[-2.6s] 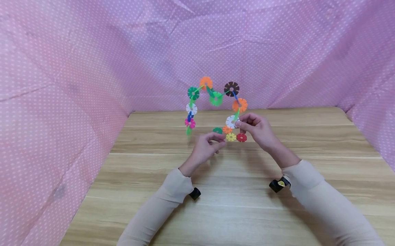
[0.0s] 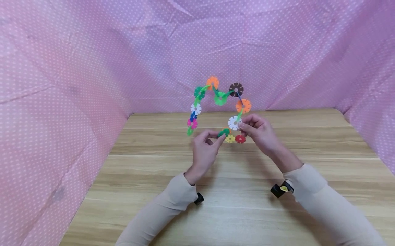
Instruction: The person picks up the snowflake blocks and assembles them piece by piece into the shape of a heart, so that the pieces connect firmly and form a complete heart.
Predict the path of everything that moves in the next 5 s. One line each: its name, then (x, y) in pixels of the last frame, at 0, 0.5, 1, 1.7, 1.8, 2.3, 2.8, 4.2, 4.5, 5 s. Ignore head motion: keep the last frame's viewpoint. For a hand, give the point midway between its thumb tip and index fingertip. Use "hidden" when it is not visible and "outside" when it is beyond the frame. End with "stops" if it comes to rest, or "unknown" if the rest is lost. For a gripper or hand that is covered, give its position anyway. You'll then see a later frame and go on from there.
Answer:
multicolored snowflake block heart assembly: (220, 98) (226, 98) (224, 100) (225, 101) (224, 100) (227, 101) (244, 100) (299, 112) (295, 111) (276, 105)
green snowflake block: (224, 133) (226, 129) (227, 130) (227, 131) (226, 130) (231, 132) (251, 133) (311, 145) (307, 144) (288, 136)
orange snowflake block: (226, 131) (226, 131) (226, 131) (226, 131) (226, 131) (226, 131) (226, 131) (226, 130) (221, 130) (214, 125)
left hand: (223, 135) (226, 132) (227, 133) (227, 133) (227, 133) (231, 135) (206, 129) (224, 131) (219, 128) (212, 128)
right hand: (239, 124) (240, 123) (239, 124) (237, 126) (236, 126) (241, 127) (261, 127) (323, 141) (318, 139) (298, 131)

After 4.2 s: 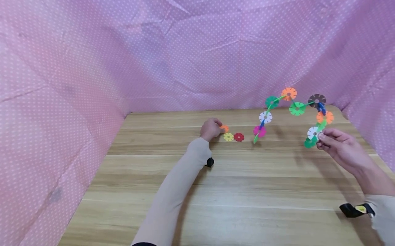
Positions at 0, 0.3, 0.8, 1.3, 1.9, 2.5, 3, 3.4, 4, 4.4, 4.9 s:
multicolored snowflake block heart assembly: (297, 109) (293, 107) (274, 103) (243, 96) (234, 93) (233, 92) (233, 95) (235, 96) (246, 95) (270, 94) (291, 103)
green snowflake block: (310, 142) (306, 141) (287, 134) (254, 129) (241, 125) (240, 124) (239, 127) (238, 128) (250, 126) (273, 126) (297, 136)
orange snowflake block: (225, 128) (220, 129) (213, 124) (234, 137) (232, 135) (232, 132) (232, 134) (231, 134) (244, 133) (265, 133) (290, 142)
left hand: (223, 129) (217, 127) (210, 126) (230, 140) (230, 138) (230, 137) (231, 139) (229, 139) (226, 136) (209, 125) (223, 127)
right hand: (322, 137) (317, 135) (297, 128) (264, 121) (251, 119) (249, 119) (248, 123) (247, 125) (261, 122) (285, 123) (309, 133)

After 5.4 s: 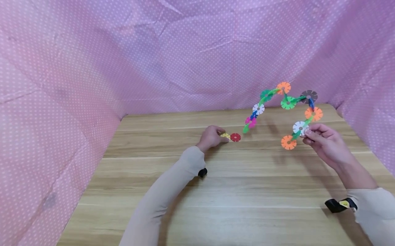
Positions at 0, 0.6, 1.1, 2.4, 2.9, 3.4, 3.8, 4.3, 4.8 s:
multicolored snowflake block heart assembly: (288, 103) (285, 99) (272, 92) (235, 90) (235, 89) (236, 92) stops
green snowflake block: (296, 136) (292, 132) (278, 125) (238, 119) (238, 119) (239, 121) (238, 121) stops
orange snowflake block: (288, 143) (285, 139) (270, 132) (231, 126) (232, 126) (233, 128) (232, 127) stops
right hand: (308, 132) (304, 128) (289, 121) (249, 115) stops

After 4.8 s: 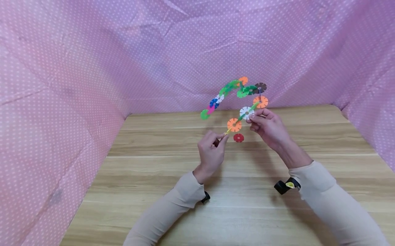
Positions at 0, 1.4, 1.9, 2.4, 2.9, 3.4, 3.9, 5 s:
multicolored snowflake block heart assembly: (243, 93) (243, 94) (249, 95) (275, 98) (297, 99) (303, 97) (299, 98) (261, 79)
green snowflake block: (240, 119) (243, 120) (257, 124) (288, 130) (313, 132) (319, 131) (314, 131) (267, 114)
orange snowflake block: (234, 125) (236, 127) (252, 132) (283, 138) (306, 139) (312, 139) (308, 139) (260, 121)
yellow snowflake block: (228, 131) (231, 133) (247, 140) (279, 146) (303, 148) (308, 147) (304, 147) (254, 129)
left hand: (227, 136) (232, 136) (215, 124) (211, 119) (236, 130) (240, 137) (236, 136) (234, 138)
right hand: (251, 116) (253, 116) (265, 119) (297, 124) (322, 127) (329, 127) (325, 126) (278, 108)

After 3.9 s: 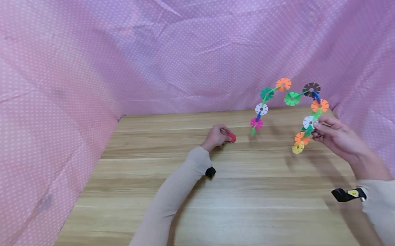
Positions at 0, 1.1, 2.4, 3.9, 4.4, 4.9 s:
multicolored snowflake block heart assembly: (292, 99) (256, 80) (258, 80) (250, 82) (245, 87) (244, 88)
green snowflake block: (307, 131) (261, 115) (263, 114) (266, 115) (266, 117) (266, 119)
orange snowflake block: (302, 139) (254, 122) (256, 122) (262, 123) (263, 126) (263, 127)
yellow snowflake block: (298, 147) (249, 130) (252, 130) (260, 132) (263, 135) (263, 135)
red snowflake block: (231, 137) (230, 138) (252, 138) (265, 140) (268, 146) (270, 144)
left hand: (231, 137) (229, 140) (243, 140) (212, 129) (212, 122) (211, 123)
right hand: (318, 126) (272, 109) (272, 109) (273, 107) (272, 109) (272, 110)

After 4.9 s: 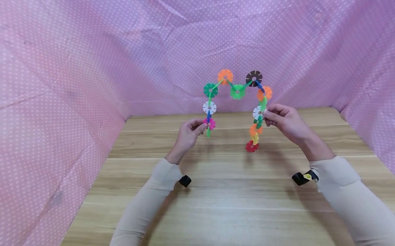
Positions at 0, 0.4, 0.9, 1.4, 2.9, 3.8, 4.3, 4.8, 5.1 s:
multicolored snowflake block heart assembly: (238, 92) (240, 87) (236, 83) (232, 81) (228, 75) (220, 75) (224, 80) (230, 86) (225, 92)
green snowflake block: (259, 122) (259, 119) (258, 112) (253, 110) (245, 106) (243, 102) (244, 107) (250, 111) (245, 115)
orange snowflake block: (256, 131) (255, 128) (256, 121) (251, 119) (241, 114) (240, 110) (241, 115) (247, 118) (243, 122)
yellow snowflake block: (256, 139) (254, 136) (257, 129) (250, 128) (237, 123) (236, 119) (237, 124) (243, 126) (240, 130)
red snowflake block: (252, 146) (251, 144) (255, 137) (247, 137) (231, 130) (230, 126) (231, 130) (238, 134) (235, 138)
left hand: (206, 124) (208, 122) (207, 120) (206, 118) (216, 117) (217, 117) (219, 121) (213, 122) (206, 116)
right hand: (264, 114) (266, 114) (260, 134) (250, 140) (234, 134) (233, 130) (235, 133) (240, 139) (238, 143)

